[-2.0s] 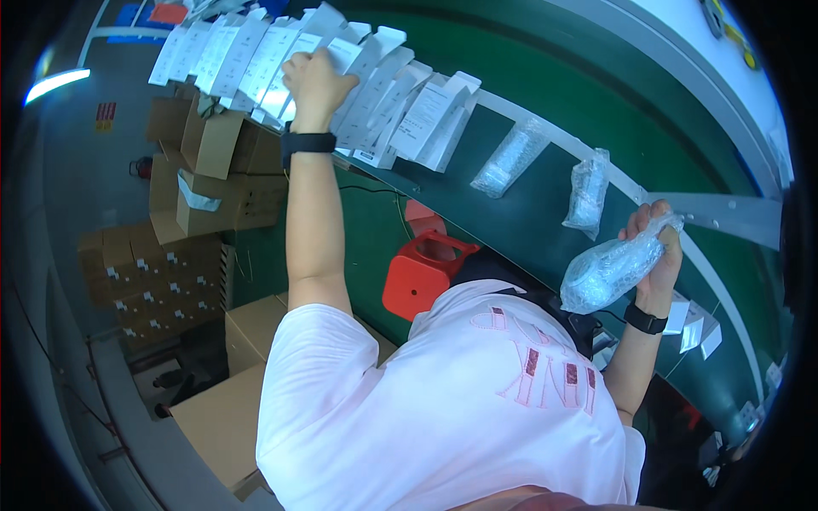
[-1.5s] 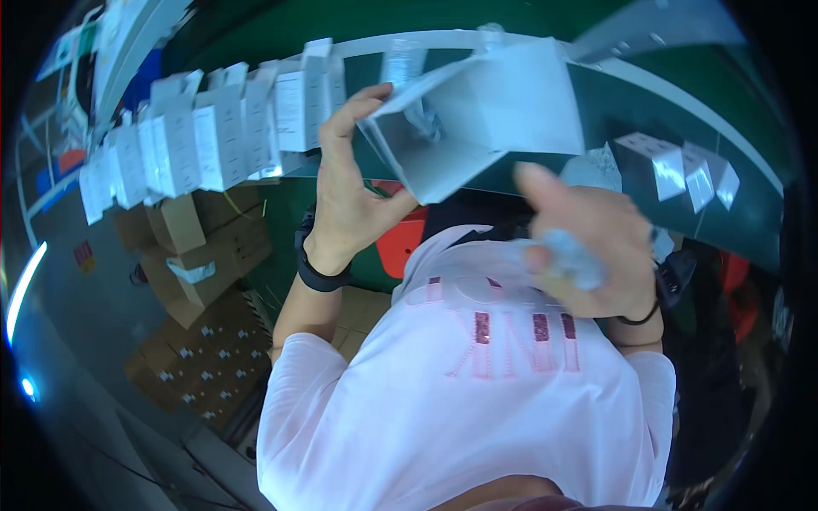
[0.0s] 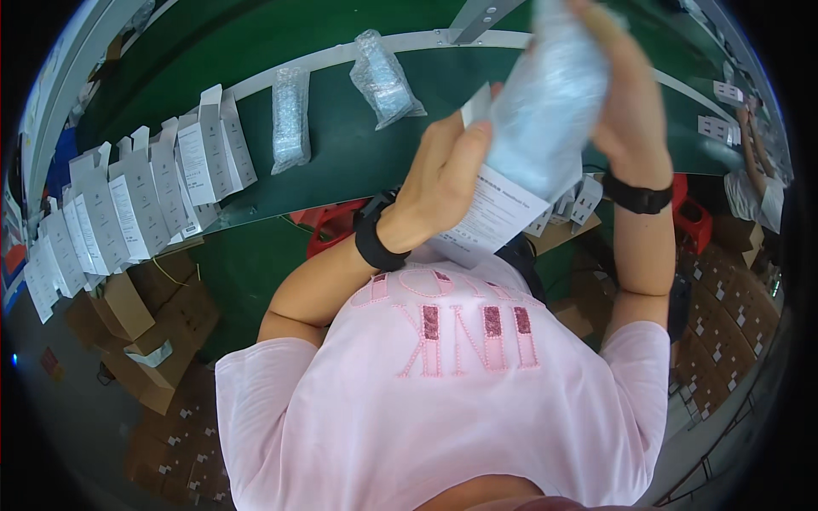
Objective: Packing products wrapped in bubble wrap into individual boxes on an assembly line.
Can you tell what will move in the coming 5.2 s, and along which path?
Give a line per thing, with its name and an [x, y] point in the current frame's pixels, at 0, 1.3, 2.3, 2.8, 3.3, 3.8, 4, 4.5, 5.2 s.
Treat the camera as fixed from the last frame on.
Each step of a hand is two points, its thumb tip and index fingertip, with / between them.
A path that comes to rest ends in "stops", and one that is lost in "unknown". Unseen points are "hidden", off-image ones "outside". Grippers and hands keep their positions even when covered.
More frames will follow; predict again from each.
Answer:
bubble-wrapped light blue product: [550, 102] [428, 141] [429, 154] hidden hidden hidden hidden hidden hidden
white product box: [496, 211] [400, 204] [412, 213] [403, 205] [432, 201] [503, 114] [523, 117] [604, 94] [605, 90]
white product box: [559, 114] [559, 114] [559, 114] [559, 114] [559, 114] [559, 114] [573, 124] [632, 113] [635, 113]
white product box: [604, 113] [604, 113] [604, 113] [604, 113] [604, 113] [604, 113] [601, 114] [655, 119] [660, 117]
left hand: [480, 128]/[491, 103] [359, 120]/[410, 101] [394, 183]/[387, 108] [420, 199]/[400, 126] [438, 219]/[447, 116] [483, 135]/[497, 88] [516, 143]/[514, 95] [600, 118]/[598, 63] [219, 140]/[179, 146]
right hand: [584, 18]/[554, 15] [518, 76]/[485, 38] [462, 170]/[484, 72] [447, 169]/[421, 137] [451, 259]/[432, 180] [595, 150]/[632, 97] [592, 140]/[606, 97] [646, 131]/[662, 108] [416, 82]/[419, 68]

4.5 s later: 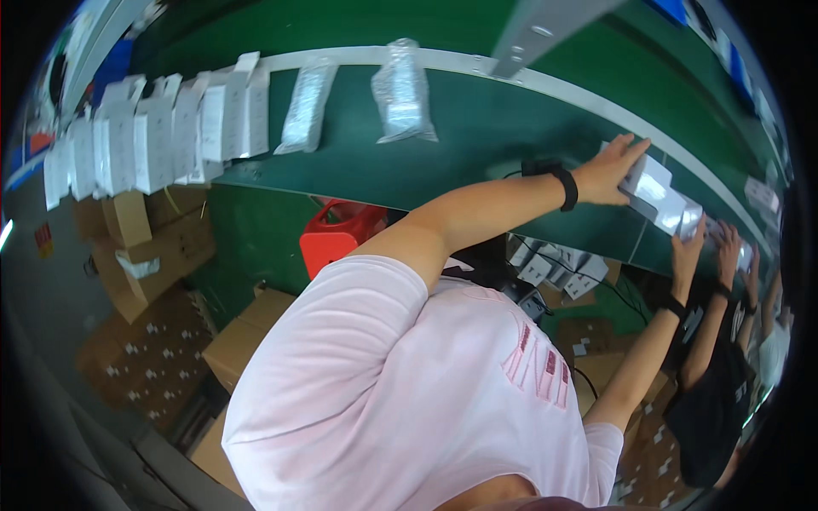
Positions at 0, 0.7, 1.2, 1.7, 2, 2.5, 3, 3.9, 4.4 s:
bubble-wrapped light blue product: [403, 93] [403, 93] [403, 93] [403, 93] [403, 93] [483, 148] [578, 250] [586, 372] [442, 312]
white product box: [224, 115] [226, 103] [243, 114] [279, 147] [345, 187] [378, 190] [464, 204] [412, 247] [400, 237]
small clear accessory bag: hidden hidden [234, 124] hidden hidden hidden hidden [499, 157] [499, 157]
left hand: [626, 201]/[644, 141] [244, 106]/[208, 100] [246, 157]/[200, 133] [276, 188]/[263, 117] [320, 168]/[357, 150] [372, 147]/[423, 176] [459, 154]/[487, 174] [378, 151]/[484, 169] [317, 220]/[411, 164]
right hand: [675, 229]/[700, 211] [412, 110]/[428, 94] [406, 63]/[448, 32] [418, 70]/[461, 40] [420, 74]/[470, 49] [504, 120]/[497, 105] [641, 218]/[615, 193] [603, 315]/[644, 192] [494, 211]/[587, 83]

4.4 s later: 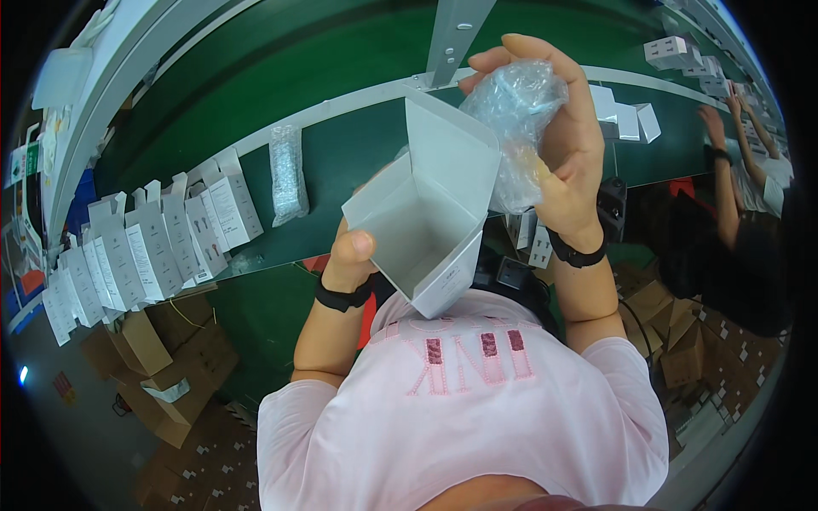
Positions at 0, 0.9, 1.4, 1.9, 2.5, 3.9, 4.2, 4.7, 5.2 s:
bubble-wrapped light blue product: [514, 121] [443, 140] [361, 187] [371, 213] [363, 239] hidden hidden hidden hidden
white product box: [424, 230] [456, 221] [474, 249] [380, 247] [465, 232] [486, 273] [492, 275] [508, 262] [505, 131]
small clear accessory bag: [468, 148] [468, 148] [468, 148] [468, 148] [482, 127] hidden hidden hidden hidden
left hand: [351, 238]/[405, 172] [406, 242]/[405, 167] [429, 204]/[437, 175] [297, 229]/[330, 198] [417, 198]/[427, 151] [500, 279]/[506, 194] [505, 273]/[516, 199] [526, 249]/[538, 195] [490, 177]/[464, 111]
right hand: [495, 148]/[511, 39] [595, 78]/[526, 19] [543, 73]/[525, 47] [463, 153]/[458, 143] [521, 116]/[522, 78] [539, 256]/[529, 219] [544, 255]/[530, 224] [557, 250]/[551, 214] [526, 147]/[542, 92]

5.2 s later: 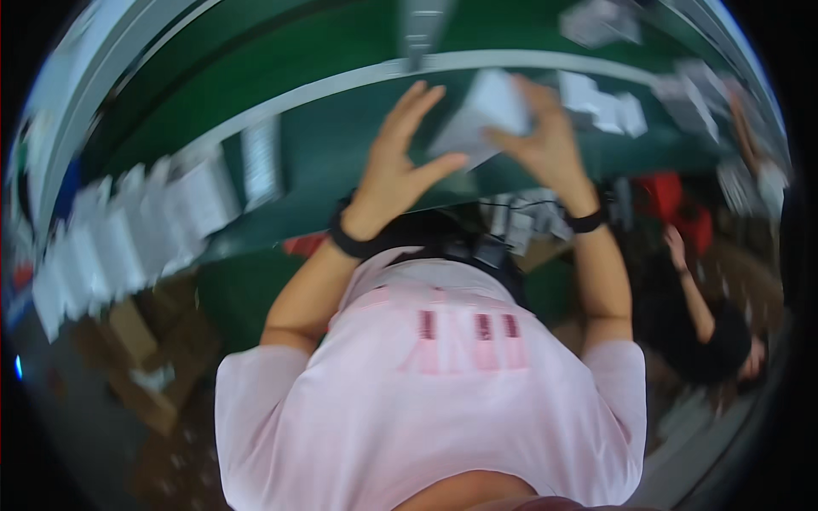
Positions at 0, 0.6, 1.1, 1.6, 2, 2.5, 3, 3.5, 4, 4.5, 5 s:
white product box: [483, 119] [529, 83] stops
bubble-wrapped light blue product: [261, 161] [290, 138] [358, 178] [424, 239] [552, 299] [583, 314] [547, 263] [556, 170] [445, 162] [407, 271] [411, 268]
white product box: hidden hidden hidden hidden hidden [522, 225] [483, 217] [383, 197] [406, 246] [425, 278] [413, 286]
small clear accessory bag: hidden hidden hidden hidden hidden hidden hidden [436, 145] [425, 151] [413, 157] [413, 157]
left hand: [458, 164]/[434, 98] [301, 161]/[283, 142] [381, 237]/[378, 148] [401, 263]/[437, 224] [507, 224]/[500, 224] [510, 214]/[498, 222] [505, 191]/[500, 182] [381, 157]/[416, 177] [356, 193]/[410, 199] [431, 260]/[434, 201] [400, 196]/[449, 188]
right hand: [498, 135]/[519, 81] [496, 98]/[507, 51] [399, 222]/[374, 202] [446, 243]/[472, 132] [586, 282]/[577, 281] [575, 300]/[584, 276] [524, 216]/[519, 212] [601, 110]/[587, 108] [563, 34]/[545, 29] [493, 89]/[471, 97] [575, 84]/[538, 92]

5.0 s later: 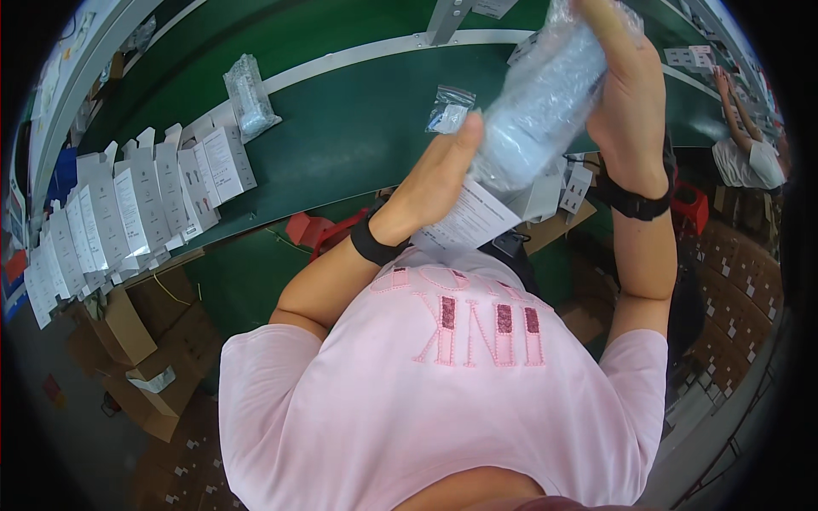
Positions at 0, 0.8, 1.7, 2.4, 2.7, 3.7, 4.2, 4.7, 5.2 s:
bubble-wrapped light blue product: [543, 102] [339, 146] hidden hidden hidden hidden hidden hidden hidden
white product box: [470, 217] [356, 184] [455, 218] [452, 205] [449, 198] [531, 86] [540, 83] stops
white product box: hidden hidden hidden hidden hidden outside [428, 130] [436, 153] [425, 84]
bubble-wrapped light blue product: hidden hidden hidden hidden hidden hidden outside outside [541, 70]
left hand: [466, 114]/[493, 127] [293, 143]/[331, 128] [442, 152]/[449, 136] [450, 201]/[447, 149] [446, 189]/[437, 137] [408, 19]/outside [414, 90]/[445, 106] [438, 139]/[424, 128] [519, 148]/[476, 45]
right hand: [615, 3]/[595, 6] [488, 93]/[492, 78] [494, 177]/[491, 182] [483, 175]/[459, 133] [483, 182]/[457, 159] [531, 99]/[567, 80] outside [513, 0]/outside [572, 85]/[562, 20]

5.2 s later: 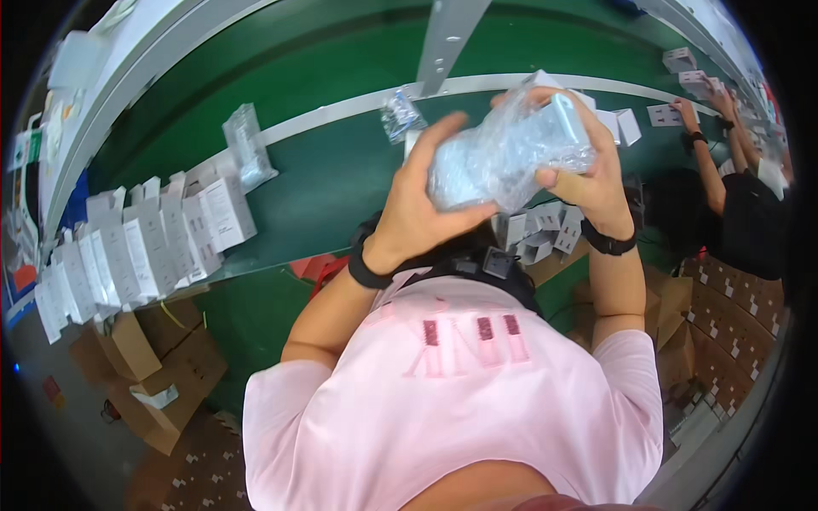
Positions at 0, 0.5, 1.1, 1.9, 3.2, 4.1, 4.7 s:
white product box: [413, 143] [413, 143] [413, 143] [434, 214] [285, 230] [378, 276] [355, 277]
bubble-wrapped light blue product: [509, 156] [395, 198] [436, 179] [519, 131] [303, 212] hidden hidden
small clear accessory bag: [400, 115] [400, 115] [400, 115] [400, 115] [404, 113] [416, 215] hidden
left hand: [489, 228]/[450, 124] [375, 224]/[314, 200] [418, 258]/[410, 201] [406, 173]/[422, 179] [265, 212]/[280, 191] [371, 180]/[417, 200] [377, 214]/[406, 189]
right hand: [538, 174]/[533, 100] [482, 221]/[489, 220] [531, 154]/[527, 81] [570, 76]/[556, 72] [397, 113]/[408, 93] [429, 234]/[419, 218] [411, 263]/[407, 251]

